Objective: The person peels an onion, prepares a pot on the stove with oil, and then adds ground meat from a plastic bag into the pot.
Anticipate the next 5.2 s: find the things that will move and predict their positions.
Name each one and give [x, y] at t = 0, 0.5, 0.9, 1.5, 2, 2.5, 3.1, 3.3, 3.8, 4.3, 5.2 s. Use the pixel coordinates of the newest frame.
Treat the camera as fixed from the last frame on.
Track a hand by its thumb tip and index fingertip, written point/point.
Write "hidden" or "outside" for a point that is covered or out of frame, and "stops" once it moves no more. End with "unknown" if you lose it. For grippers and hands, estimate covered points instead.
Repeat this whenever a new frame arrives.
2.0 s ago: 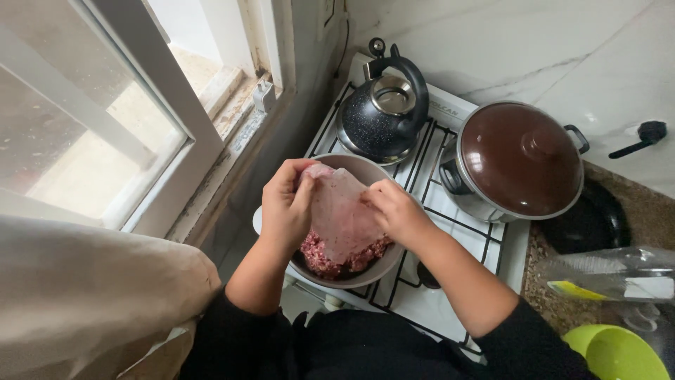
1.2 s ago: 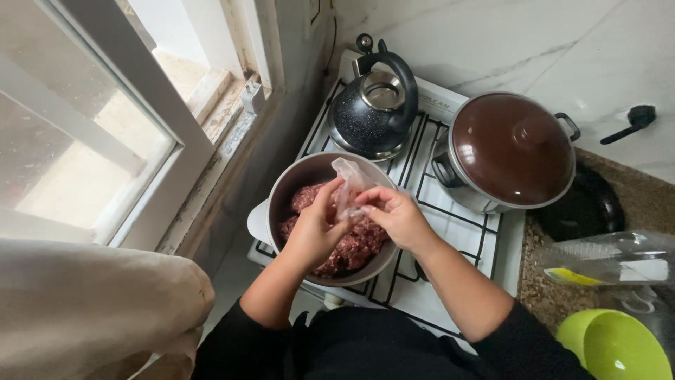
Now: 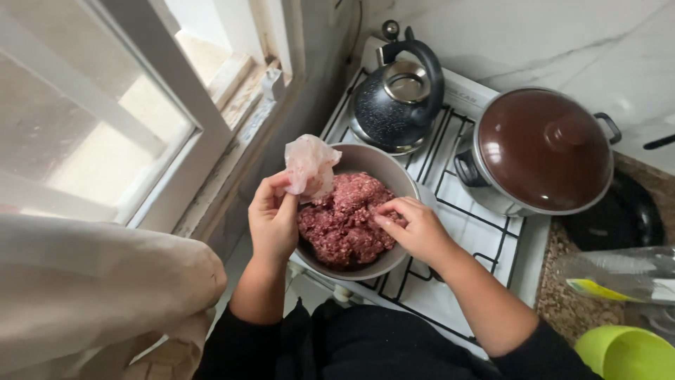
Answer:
clear plastic bag: [311, 167] [342, 181] [336, 170] [287, 159] [279, 173] [289, 181] [470, 365] outside outside outside outside
brown pot lid: [544, 150] [544, 150] [536, 148] [390, 217] [353, 215] [365, 205] stops
left hand: [294, 186]/[294, 176] [338, 193]/[341, 183] [336, 191]/[337, 180] [295, 202]/[282, 176] [274, 222]/[261, 196] [298, 231]/[289, 202] outside outside outside outside outside
right hand: [379, 222]/[381, 212] [522, 144]/[545, 128] [548, 130]/[576, 113] [391, 207]/[400, 177] [348, 212]/[354, 183] [368, 227]/[386, 188] outside outside outside outside outside

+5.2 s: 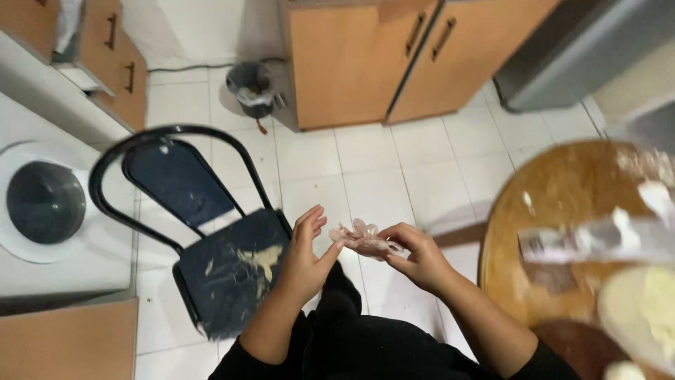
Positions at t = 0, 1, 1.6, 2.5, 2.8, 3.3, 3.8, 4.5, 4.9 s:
clear plastic bag: [367, 241] [248, 78] [248, 78] hidden hidden hidden hidden hidden hidden
left hand: [341, 243]/[320, 207] [223, 14]/[199, 17] [187, 104]/[165, 123] outside outside outside outside outside outside
right hand: [388, 257]/[381, 240] [259, 34]/[267, 21] [177, 78]/[176, 84] outside outside outside outside outside outside

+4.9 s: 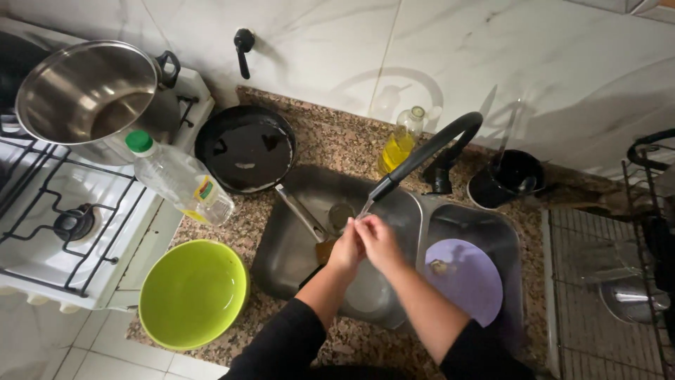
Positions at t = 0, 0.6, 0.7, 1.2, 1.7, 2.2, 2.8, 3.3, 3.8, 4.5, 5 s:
left hand: [352, 220]/[368, 231] [340, 222]/[354, 225] [338, 222]/[352, 224] [346, 225]/[366, 232] [336, 231]/[348, 232] [340, 228]/[350, 234] [365, 250]/[361, 253] [367, 272]/[377, 278] [382, 312]/[365, 299] [395, 342]/[384, 311] [378, 346]/[367, 306]
right hand: [358, 223]/[358, 227] [349, 220]/[340, 226] [348, 222]/[341, 227] [357, 221]/[344, 228] [340, 249]/[336, 242] [345, 224]/[340, 236] [401, 201]/[413, 189] [422, 244]/[417, 241] [447, 314]/[457, 314] outside/[467, 372] outside

